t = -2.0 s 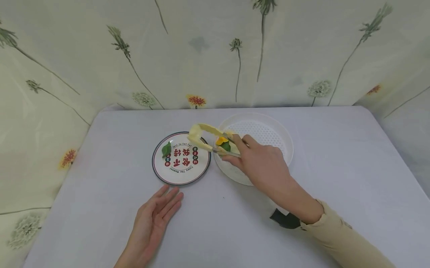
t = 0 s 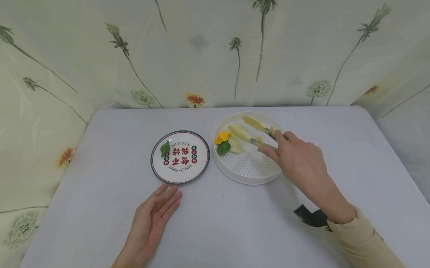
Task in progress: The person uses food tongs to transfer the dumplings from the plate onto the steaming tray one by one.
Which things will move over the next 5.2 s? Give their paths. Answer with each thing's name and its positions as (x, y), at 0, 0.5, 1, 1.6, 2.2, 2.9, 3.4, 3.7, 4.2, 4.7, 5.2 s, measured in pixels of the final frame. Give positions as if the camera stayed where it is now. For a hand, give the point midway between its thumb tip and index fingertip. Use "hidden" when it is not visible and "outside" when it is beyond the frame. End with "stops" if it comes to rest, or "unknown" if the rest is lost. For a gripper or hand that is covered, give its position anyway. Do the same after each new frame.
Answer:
yellow food tongs: (259, 136) (256, 137) (239, 140) (205, 151) (191, 156) (186, 155) (188, 155) (191, 153) (211, 146) (234, 146) (261, 145)
green dumpling: (165, 148) (165, 148) (165, 148) (165, 148) (165, 148) (165, 148) (167, 149) (169, 147) (190, 137) (212, 134) (241, 132)
right hand: (274, 144) (270, 145) (255, 147) (224, 158) (207, 158) (201, 158) (204, 158) (209, 157) (229, 154) (251, 152) (278, 151)

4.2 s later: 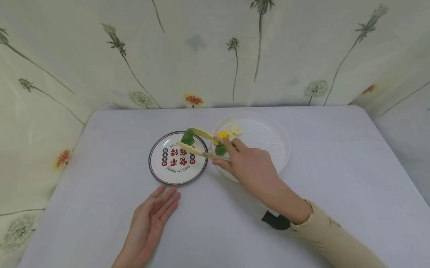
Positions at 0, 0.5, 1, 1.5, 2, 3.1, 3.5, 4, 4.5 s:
yellow food tongs: (210, 147) (232, 147) (260, 145) (264, 148) (264, 148) (230, 159) (210, 168) (196, 171) (197, 172)
green dumpling: (188, 138) (210, 135) (239, 133) (243, 136) (244, 141) stops
right hand: (227, 154) (249, 152) (276, 151) (279, 153) (278, 155) (245, 162) (225, 170) (212, 173) (213, 177)

